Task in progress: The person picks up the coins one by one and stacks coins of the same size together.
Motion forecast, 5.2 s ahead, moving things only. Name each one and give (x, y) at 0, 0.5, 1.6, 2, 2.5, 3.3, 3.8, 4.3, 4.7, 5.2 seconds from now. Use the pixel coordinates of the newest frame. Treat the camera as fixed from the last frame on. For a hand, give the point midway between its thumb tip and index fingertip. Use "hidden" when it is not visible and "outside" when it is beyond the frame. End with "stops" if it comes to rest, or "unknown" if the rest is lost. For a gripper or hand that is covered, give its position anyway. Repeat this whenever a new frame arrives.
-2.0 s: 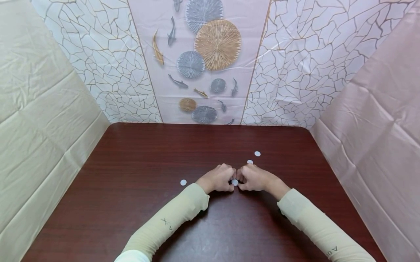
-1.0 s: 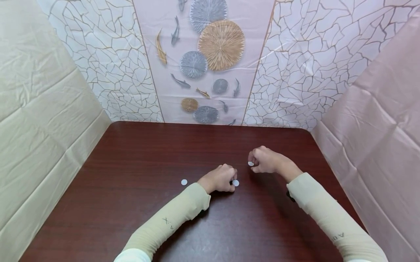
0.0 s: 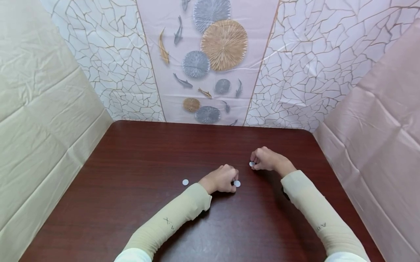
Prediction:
small silver coin: (252, 164) (251, 164) (257, 170) (264, 176) (269, 182) (271, 185) stops
left hand: (238, 184) (238, 184) (237, 184) (238, 184) (238, 184) (238, 184) (238, 184) (240, 182) (248, 171) (251, 158)
right hand: (256, 164) (256, 165) (262, 171) (269, 177) (274, 182) stops

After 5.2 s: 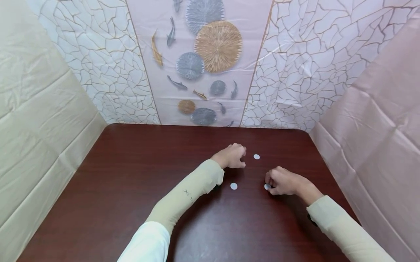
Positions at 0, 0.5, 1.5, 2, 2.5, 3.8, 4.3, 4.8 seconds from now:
small silver coin: (257, 156) (257, 156) (257, 156) hidden hidden hidden (260, 165) (262, 172)
left hand: (247, 159) (253, 155) (262, 158) (262, 158) (263, 161) (260, 162) (263, 166) (265, 174)

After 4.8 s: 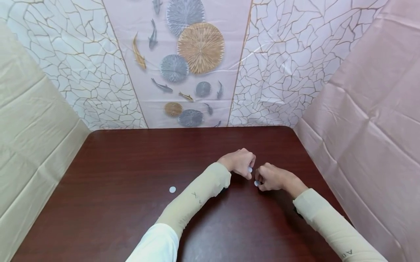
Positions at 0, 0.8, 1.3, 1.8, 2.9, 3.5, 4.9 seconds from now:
small silver coin: (250, 170) (251, 179) (255, 181) stops
left hand: (253, 171) (254, 180) stops

